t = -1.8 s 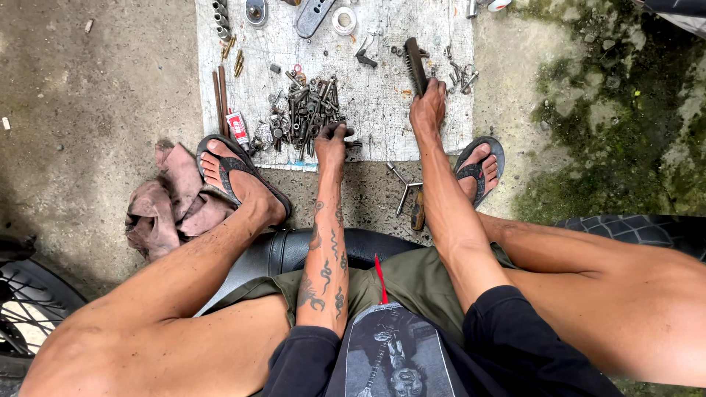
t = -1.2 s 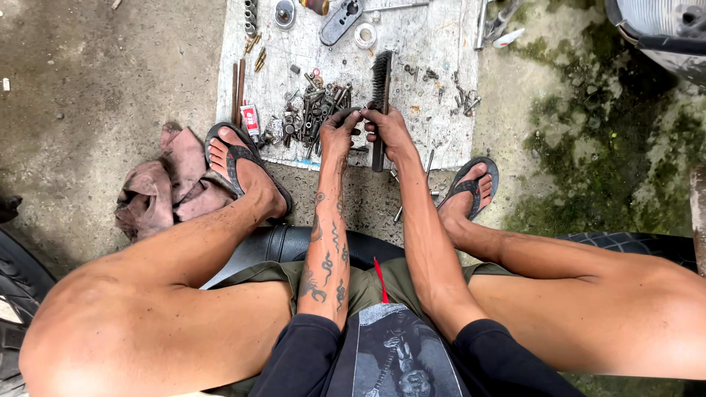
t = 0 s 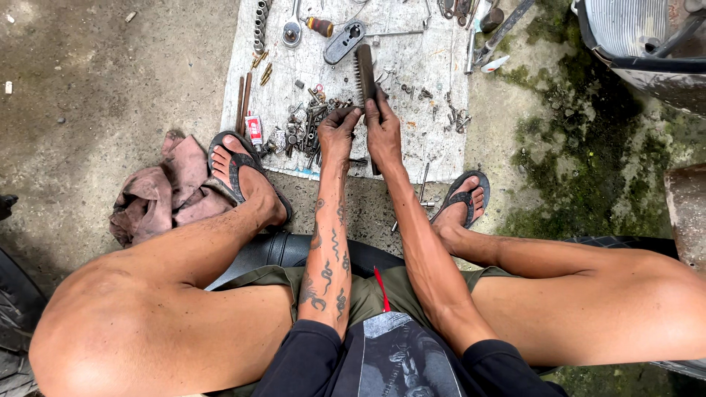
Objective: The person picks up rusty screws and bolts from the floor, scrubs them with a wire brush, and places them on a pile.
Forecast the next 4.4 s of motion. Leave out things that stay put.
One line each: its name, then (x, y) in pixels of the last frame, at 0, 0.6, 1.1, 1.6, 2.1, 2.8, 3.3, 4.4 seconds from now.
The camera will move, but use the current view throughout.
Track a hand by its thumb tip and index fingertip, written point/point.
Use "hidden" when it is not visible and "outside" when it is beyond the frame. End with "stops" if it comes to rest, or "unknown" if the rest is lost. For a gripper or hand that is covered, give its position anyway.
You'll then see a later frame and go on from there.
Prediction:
wire brush: (367, 97) (374, 97) (367, 119) (478, 120) (472, 111) (399, 99) (364, 101) (373, 78)
small metal screw: (361, 109) (365, 112) (358, 129) hidden hidden hidden hidden hidden
thin metal bolt: hidden hidden hidden hidden (364, 124) (369, 117) (353, 108) (361, 99)
left hand: (361, 107)/(358, 107) (366, 113)/(364, 113) (358, 127)/(354, 126) (342, 134)/(340, 130) (366, 127)/(365, 124) (365, 120)/(364, 119) (348, 108)/(350, 109) (353, 102)/(354, 100)
right hand: (369, 98)/(371, 81) (374, 101)/(380, 87) (368, 117)/(366, 114) (462, 125)/(474, 127) (459, 113)/(468, 116) (379, 105)/(387, 107) (362, 107)/(367, 98) (379, 85)/(367, 89)

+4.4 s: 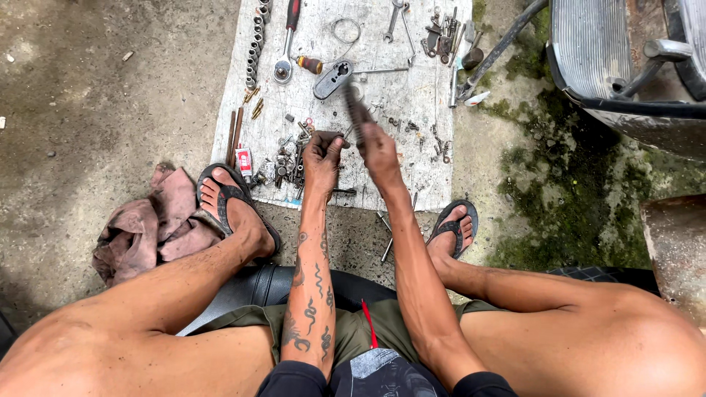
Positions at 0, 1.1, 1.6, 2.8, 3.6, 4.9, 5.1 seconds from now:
wire brush: (357, 116) (351, 126) (420, 166) (394, 133) (349, 125) (376, 141) (373, 142)
metal washer: hidden hidden hidden (365, 144) (342, 135) (354, 137) (352, 138)
left hand: (340, 137)/(340, 136) (346, 141)/(344, 140) (334, 165)/(330, 161) (364, 147)/(364, 144) (341, 137)/(338, 136) (353, 140)/(351, 139) (350, 139)/(349, 139)
right hand: (363, 123)/(352, 125) (358, 132)/(358, 115) (406, 163)/(411, 167) (372, 133)/(379, 131) (345, 133)/(355, 115) (355, 138)/(359, 145) (351, 139)/(357, 147)

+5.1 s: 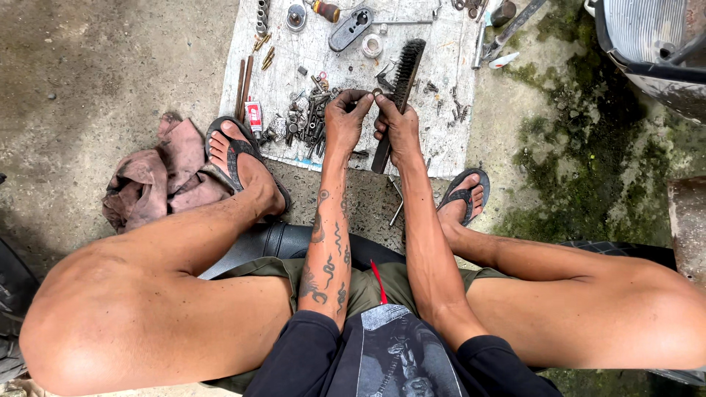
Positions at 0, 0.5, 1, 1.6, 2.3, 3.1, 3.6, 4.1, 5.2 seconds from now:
wire brush: (399, 99) (371, 76) (399, 102) (398, 100) (377, 82) (409, 105) (405, 104) (387, 89) (401, 103)
metal washer: (376, 94) (361, 95) (373, 99) (377, 94) (366, 96) (380, 103) (380, 94) (366, 94) (376, 100)
left hand: (374, 95)/(372, 95) (361, 100)/(359, 98) (370, 100)/(369, 102) (373, 94)/(372, 94) (365, 99)/(361, 100) (376, 100)/(375, 103) (375, 90)/(374, 92) (362, 96)/(360, 96) (370, 95)/(371, 99)
right hand: (377, 94)/(382, 104) (372, 92)/(384, 69) (383, 98)/(383, 108) (376, 96)/(383, 108) (373, 93)/(385, 68) (384, 100)/(389, 108) (385, 98)/(388, 109) (389, 99)/(401, 80) (376, 100)/(382, 110)

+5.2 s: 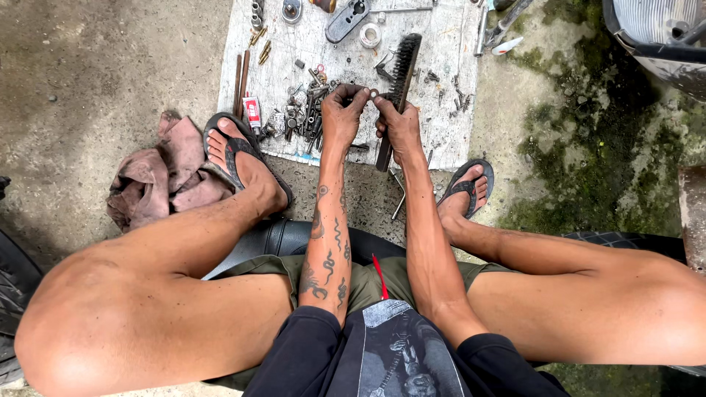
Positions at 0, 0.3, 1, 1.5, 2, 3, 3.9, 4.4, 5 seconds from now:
wire brush: (398, 96) (400, 96) (381, 75) (440, 132) (474, 111) (404, 90) (376, 66) (357, 65) (361, 81)
small metal nut: hidden hidden hidden hidden hidden (379, 92) (366, 84) (352, 78) (353, 86)
left hand: (368, 89)/(369, 93) (375, 90)/(374, 92) (367, 94)/(366, 95) (335, 120)/(337, 118) (340, 124)/(337, 121) (375, 97)/(375, 87) (365, 84)/(366, 79) (352, 80)/(352, 75) (355, 87)/(355, 85)
right hand: (373, 94)/(380, 104) (376, 95)/(381, 106) (387, 93)/(395, 71) (429, 119)/(429, 130) (466, 112)/(478, 112) (380, 86)/(387, 88) (379, 74)/(389, 49) (360, 74)/(367, 46) (367, 89)/(369, 66)

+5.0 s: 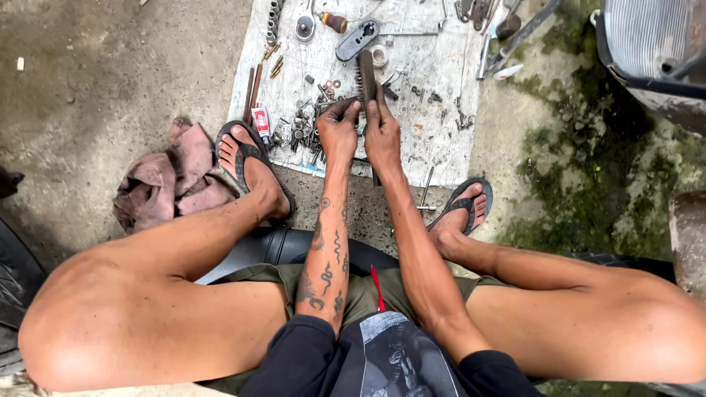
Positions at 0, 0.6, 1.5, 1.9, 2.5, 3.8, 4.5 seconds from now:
wire brush: (368, 97) (385, 93) (371, 88) (380, 88) stops
right hand: (374, 105)/(376, 84) (391, 98)/(389, 83) (373, 97)/(378, 79) (382, 91)/(389, 73) (383, 93)/(390, 72) (379, 98)/(384, 77) (381, 93)/(391, 73)

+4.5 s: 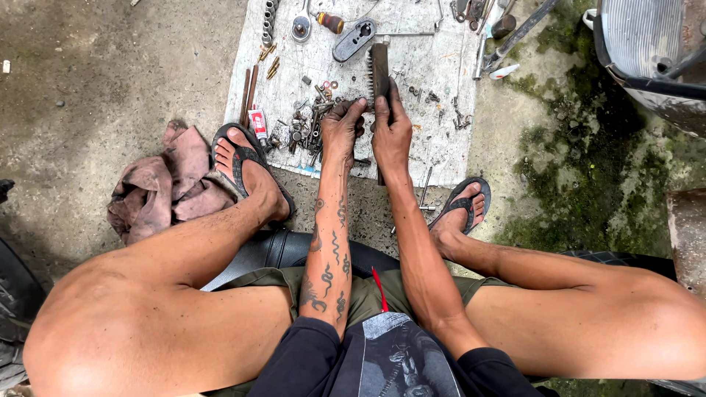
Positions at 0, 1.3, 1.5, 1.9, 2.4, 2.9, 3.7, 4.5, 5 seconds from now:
wire brush: (381, 95) (413, 108) (413, 108) (388, 107) (391, 95) (443, 154) (448, 107) (416, 91) (418, 85)
small metal nut: (366, 101) (392, 100) (390, 102) (369, 104) (368, 101) hidden hidden hidden hidden
short metal bolt: hidden hidden hidden hidden hidden hidden (375, 122) (391, 102) (375, 94)
left hand: (365, 100)/(364, 107) (392, 104)/(393, 90) (391, 104)/(391, 91) (368, 98)/(368, 98) (365, 102)/(367, 94) (333, 128)/(325, 123) (376, 125)/(375, 121) (394, 100)/(393, 89) (365, 94)/(370, 86)
right hand: (382, 98)/(392, 77) (396, 98)/(399, 112) (394, 99)/(396, 112) (394, 99)/(389, 89) (389, 99)/(400, 75) (429, 154)/(435, 156) (434, 107)/(443, 105) (391, 102)/(398, 96) (391, 92)/(399, 86)

